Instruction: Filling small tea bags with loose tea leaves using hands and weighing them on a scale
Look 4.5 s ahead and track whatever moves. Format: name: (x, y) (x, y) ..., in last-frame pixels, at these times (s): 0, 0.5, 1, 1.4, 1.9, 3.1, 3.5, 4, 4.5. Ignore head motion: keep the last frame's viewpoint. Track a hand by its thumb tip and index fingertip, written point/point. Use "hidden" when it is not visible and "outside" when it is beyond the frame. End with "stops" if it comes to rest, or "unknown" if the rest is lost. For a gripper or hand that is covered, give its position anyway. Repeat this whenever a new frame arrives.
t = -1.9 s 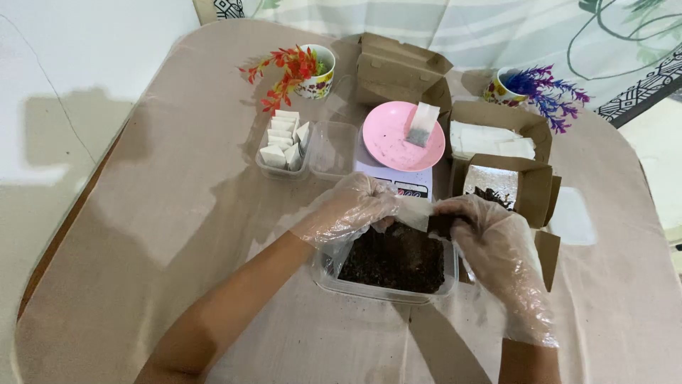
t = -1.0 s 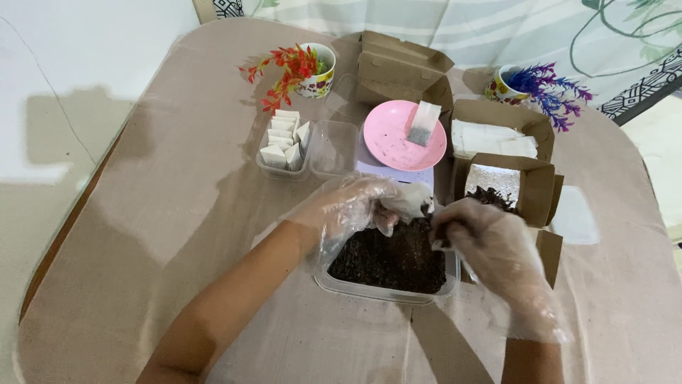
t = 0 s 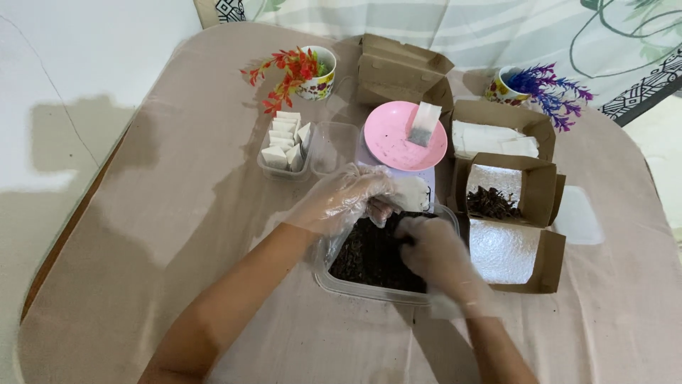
white paper tea bag: (410, 194) (415, 209) (414, 212) (415, 216) (408, 196) (414, 211) (414, 212) (411, 201) (417, 204)
left hand: (390, 181)/(396, 198) (397, 190)/(387, 202) (407, 198)/(396, 210) (402, 203)/(392, 213) (399, 186)/(392, 194) (398, 193)/(385, 206) (397, 195)/(388, 206) (386, 192)/(393, 202) (391, 208)/(400, 201)
right hand: (405, 247)/(395, 230) (428, 220)/(434, 211) (451, 223)/(436, 214) (445, 221)/(434, 211) (427, 238)/(415, 232) (433, 219)/(433, 211) (436, 214)/(433, 213) (441, 224)/(439, 215) (408, 231)/(419, 214)

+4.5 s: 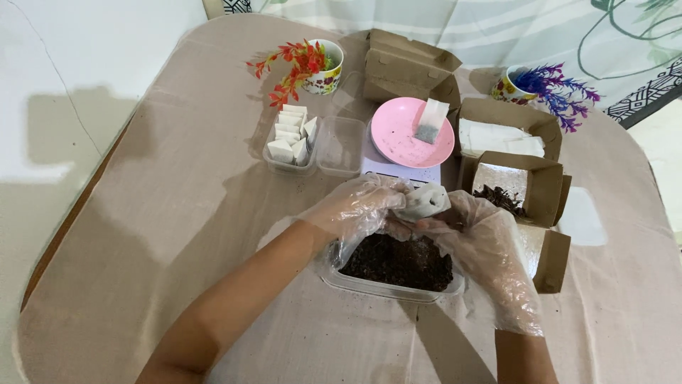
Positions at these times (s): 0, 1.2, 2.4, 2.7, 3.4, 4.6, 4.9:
white paper tea bag: (424, 202) (427, 197) (407, 210) (410, 223) (419, 210) (430, 189) (445, 183)
left hand: (397, 205)/(406, 199) (426, 208)/(419, 200) (412, 201)/(412, 193) (422, 216)/(423, 212) (420, 198)/(425, 187) (412, 189)/(413, 185) (422, 206)/(422, 181)
right hand: (415, 228)/(425, 212) (414, 215)/(424, 222) (415, 244)/(408, 236) (408, 237)/(410, 226) (402, 217)/(409, 207) (411, 211)/(416, 196) (426, 197)/(430, 187)

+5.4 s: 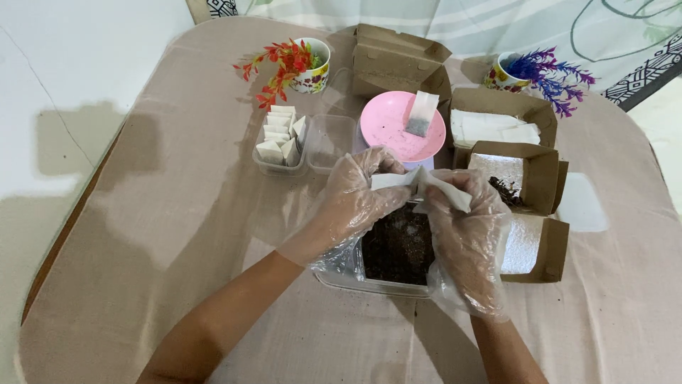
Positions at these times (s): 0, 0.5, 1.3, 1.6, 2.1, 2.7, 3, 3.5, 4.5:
white paper tea bag: (420, 182) (422, 187) (414, 186) (406, 179) (424, 172) (421, 175) (418, 182) (407, 187) (415, 195)
left hand: (416, 187)/(408, 171) (416, 195)/(411, 182) (410, 191)/(402, 179) (398, 179)/(397, 172) (412, 184)/(403, 162) (410, 181)/(410, 170) (406, 186)/(405, 175) (410, 186)/(409, 178) (418, 204)/(408, 197)
right hand: (414, 186)/(431, 180) (421, 184)/(424, 178) (424, 179)/(419, 181) (415, 187)/(419, 176) (412, 181)/(421, 169) (416, 198)/(417, 189) (408, 200)/(414, 196) (404, 214)/(396, 186) (429, 197)/(430, 188)

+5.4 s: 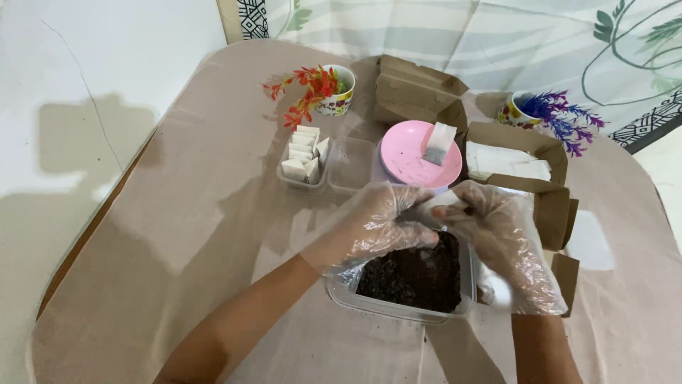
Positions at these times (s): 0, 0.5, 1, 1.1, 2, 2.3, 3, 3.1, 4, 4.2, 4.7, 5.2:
white paper tea bag: (437, 207) (427, 141) (407, 126) stops
white paper tea bag: (439, 144) (439, 144) (439, 144) (439, 142) (437, 181) (433, 187) (433, 191) (428, 190) (431, 198) (435, 201) (440, 207) (440, 208)
left hand: (435, 212)/(431, 206) (415, 218)/(416, 223) (421, 215)/(416, 228) (424, 214)/(415, 229) (426, 200)/(419, 161) (424, 191)/(418, 179) (415, 190)/(411, 186) (412, 185)/(406, 179) (431, 188)/(428, 179) (435, 187)/(433, 183) (437, 190)/(437, 184) (441, 202)/(437, 188)
right hand: (431, 213)/(439, 208) (428, 130)/(434, 125) (438, 114)/(441, 104) (445, 122)/(449, 110) (452, 171)/(450, 169) (429, 212)/(436, 200) (433, 197)/(429, 180) (430, 200)/(424, 182) (426, 193)/(437, 179) (437, 182)/(443, 186) (430, 191)/(436, 194) (430, 193)/(440, 192)

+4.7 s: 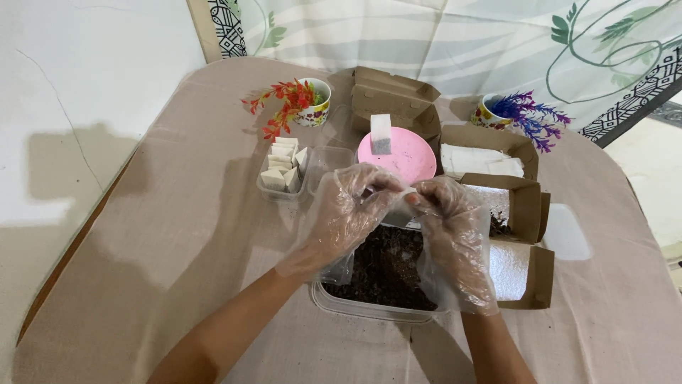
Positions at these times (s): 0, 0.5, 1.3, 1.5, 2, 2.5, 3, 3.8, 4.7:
white paper tea bag: (401, 205) (402, 206) (400, 208) (400, 206) (396, 209) (394, 216) (398, 219) (415, 226) (301, 166)
left hand: (402, 190)/(402, 185) (406, 201)/(402, 189) (409, 202)/(404, 190) (406, 204)/(404, 189) (397, 204)/(400, 190) (397, 198)/(396, 192) (404, 204)/(396, 195) (415, 270)/(396, 266) (416, 283)/(401, 277)
right hand: (398, 193)/(405, 195) (399, 194)/(410, 193) (415, 198)/(415, 196) (394, 197)/(406, 193) (401, 200)/(407, 190) (398, 205)/(402, 200) (403, 210)/(405, 212) (424, 227)/(424, 221) (320, 151)/(316, 151)

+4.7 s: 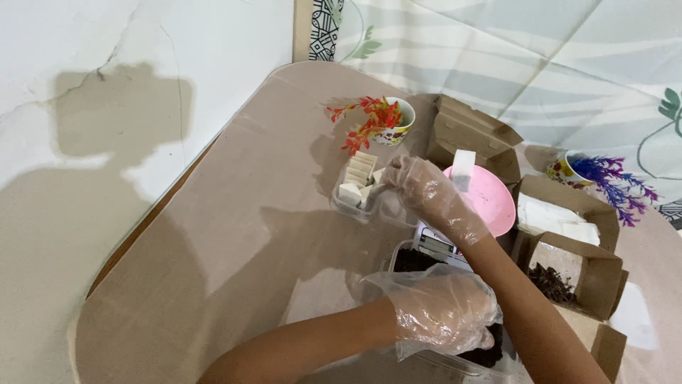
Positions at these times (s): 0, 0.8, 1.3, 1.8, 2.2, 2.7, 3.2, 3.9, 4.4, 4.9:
empty white paper tea bag: hidden hidden hidden hidden hidden hidden (552, 205) (663, 177) (523, 249) (520, 267)
left hand: (490, 341)/(469, 328) (487, 338)/(468, 325) (482, 330)/(468, 319) (456, 236)/(458, 229) (506, 259)/(497, 260) (503, 270)/(492, 279) (511, 269)/(500, 272) (511, 256)/(514, 232) (539, 241)/(527, 234) (523, 262)/(511, 258)
right hand: (400, 175)/(394, 174) (380, 187)/(387, 193) (391, 173)/(392, 189) (494, 249)/(489, 244) (563, 198)/(566, 189) (531, 209)/(544, 208) (570, 196)/(560, 199) outside (531, 231)/(536, 225) (607, 225)/(604, 219)

